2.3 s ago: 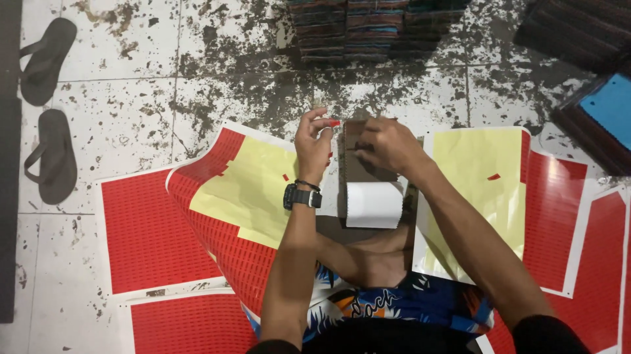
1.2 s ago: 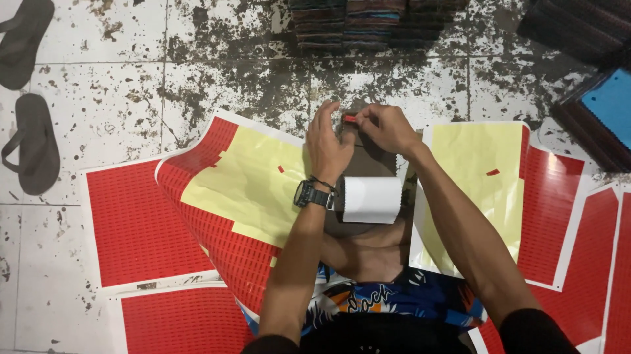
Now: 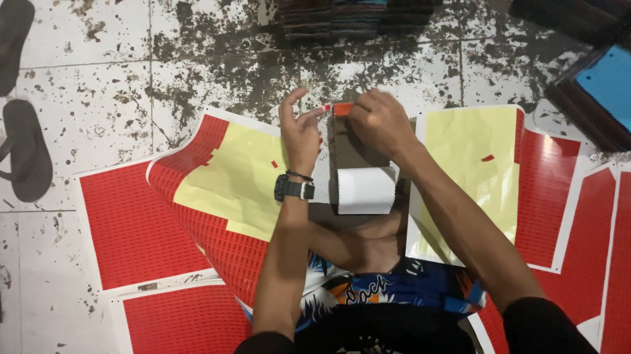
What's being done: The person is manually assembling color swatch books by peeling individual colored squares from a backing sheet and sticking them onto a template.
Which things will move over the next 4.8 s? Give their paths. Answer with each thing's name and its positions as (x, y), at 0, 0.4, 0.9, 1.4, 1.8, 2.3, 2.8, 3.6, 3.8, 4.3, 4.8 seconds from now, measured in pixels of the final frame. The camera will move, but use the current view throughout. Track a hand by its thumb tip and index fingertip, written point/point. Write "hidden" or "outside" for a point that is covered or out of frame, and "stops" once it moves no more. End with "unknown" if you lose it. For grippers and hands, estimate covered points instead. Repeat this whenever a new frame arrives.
small red sticker: (326, 108) (334, 113) (339, 108) (342, 107) hidden hidden hidden hidden hidden hidden hidden
left hand: (312, 123)/(307, 89) (317, 120)/(315, 89) (336, 127)/(333, 117) (337, 128)/(341, 116) (318, 123)/(318, 96) (319, 123)/(315, 95) (335, 128)/(335, 121) (325, 114)/(326, 104) (316, 102)/(320, 94) (328, 105)/(327, 99) (334, 128)/(337, 122)
right hand: (351, 117)/(355, 117) (344, 121)/(342, 119) (349, 112)/(349, 114) (354, 110)/(354, 101) (353, 116)/(356, 118) (345, 127)/(344, 126) (347, 116)/(349, 117) (348, 115)/(353, 111) (347, 133)/(353, 129) (348, 140)/(345, 141) (350, 119)/(348, 118)

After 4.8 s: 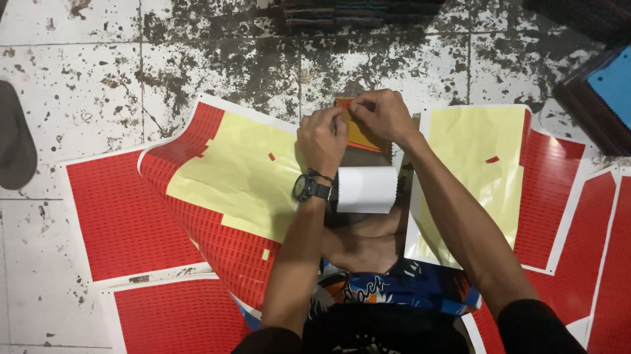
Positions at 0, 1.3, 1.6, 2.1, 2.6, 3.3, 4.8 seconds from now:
small red sticker: hidden (326, 141) (335, 140) (339, 118) (343, 100) (344, 102) hidden
left hand: (337, 121)/(340, 114) (320, 91)/(331, 82) (326, 87)/(344, 76) (322, 101)/(320, 93) (336, 120)/(343, 109) (333, 120)/(335, 105) (333, 121)/(332, 114)
right hand: (354, 111)/(351, 110) (353, 140)/(354, 132) (348, 140)/(345, 138) (350, 127)/(349, 124) (353, 104)/(354, 106) (353, 108)/(361, 103) (356, 111)/(353, 112)

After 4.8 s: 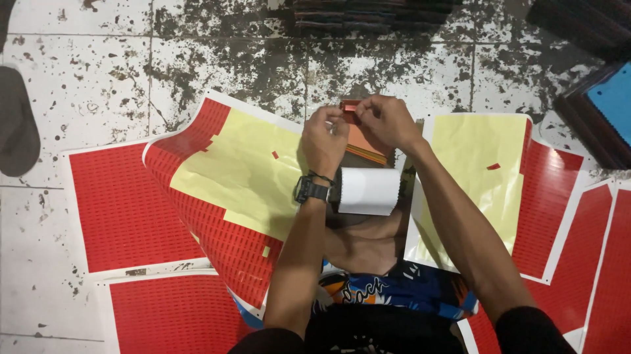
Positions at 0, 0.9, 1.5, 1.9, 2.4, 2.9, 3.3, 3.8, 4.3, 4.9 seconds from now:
fabric swatch book: (370, 159) (368, 159) (365, 156) (365, 158) (360, 159) (357, 164) (355, 153) stops
half-peeled red sticker sheet with yellow backing: (496, 195) (496, 195) (496, 195) (496, 195) (496, 195) (496, 195) (496, 195) (507, 208) (513, 213) (519, 212)
left hand: (341, 124)/(340, 117) (344, 125)/(350, 107) (341, 105)/(352, 116) (333, 106)/(343, 107) (332, 108)/(348, 118) (339, 133)/(343, 123) (416, 147)/(429, 135) (504, 214)/(509, 176) (498, 223)/(507, 181) (535, 208)/(529, 191)
right hand: (363, 115)/(360, 116) (370, 107)/(367, 98) (361, 157)/(361, 138) (371, 123)/(370, 104) (373, 166)/(371, 154) (355, 229)/(356, 208) (485, 181)/(490, 161) (501, 188)/(509, 184) (506, 192)/(514, 191) (517, 216)/(522, 197)

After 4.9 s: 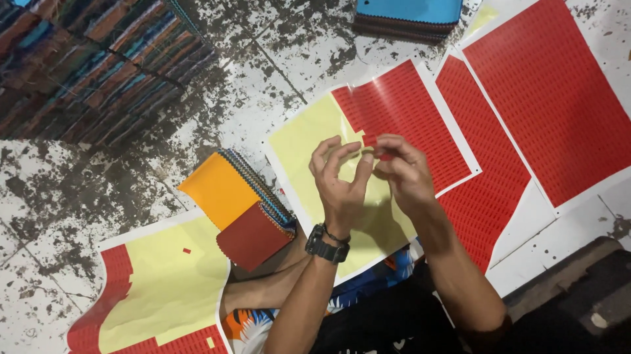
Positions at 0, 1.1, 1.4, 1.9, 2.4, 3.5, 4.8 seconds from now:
left hand: (372, 158)/(361, 145) (357, 158)/(320, 126) (365, 166)/(331, 127) (360, 146)/(316, 112) (365, 158)/(330, 116) (365, 150)/(318, 113) (295, 124)/(282, 103)
right hand: (380, 163)/(373, 145) (365, 135)/(375, 123) (358, 139)/(363, 133) (368, 162)/(360, 142) (359, 139)/(363, 130) (366, 158)/(366, 142) (338, 160)/(350, 132)

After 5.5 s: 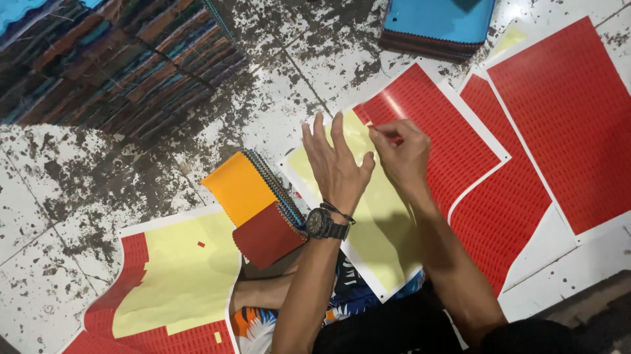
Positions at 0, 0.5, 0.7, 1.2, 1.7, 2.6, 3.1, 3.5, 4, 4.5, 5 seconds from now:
fabric swatch book: (255, 207) (255, 207) (255, 207) (255, 207) (255, 207) (260, 204) (270, 200) (268, 201) (264, 202) (258, 209) (264, 205)
small red sticker: hidden hidden hidden hidden hidden (212, 183) (218, 176) (222, 173) (226, 170) hidden hidden
left hand: (368, 156)/(340, 114) (354, 143)/(330, 110) (367, 144)/(338, 102) (363, 144)/(329, 100) (251, 148)/(257, 122) (209, 201)/(198, 191) (223, 195)/(217, 187) (221, 198)/(214, 181) (216, 200)/(200, 181) (214, 196)/(193, 178) (227, 189)/(198, 178)
right hand: (371, 134)/(377, 129) (379, 142)/(382, 140) (380, 148)/(382, 147) (391, 147)/(392, 144) (296, 198)/(306, 180) (223, 184)/(224, 185) (230, 178)/(228, 178) (233, 172)/(236, 171) (236, 166)/(236, 162) (230, 189)/(225, 186) (226, 177)/(229, 175)

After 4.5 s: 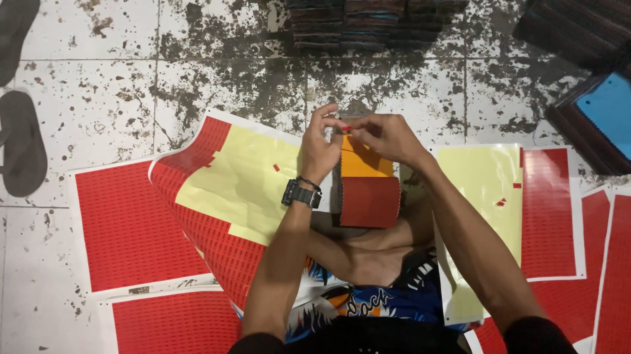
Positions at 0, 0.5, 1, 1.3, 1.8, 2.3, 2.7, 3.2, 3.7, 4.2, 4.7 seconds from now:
left hand: (337, 134)/(335, 105) (349, 136)/(339, 108) (344, 136)/(345, 124) (340, 138)/(345, 122) (338, 136)/(337, 110) (331, 130)/(325, 95) (336, 132)/(331, 98) (336, 134)/(335, 98) (347, 132)/(343, 104) (343, 140)/(344, 128) (340, 135)/(343, 125)
right hand: (360, 138)/(356, 133) (357, 125)/(356, 125) (358, 123)/(359, 127) (355, 131)/(356, 129) (357, 120)/(364, 118) (357, 137)/(356, 134) (357, 137)/(357, 135) (361, 134)/(360, 135) (361, 134)/(360, 133) (357, 124)/(357, 127) (359, 115)/(368, 105)

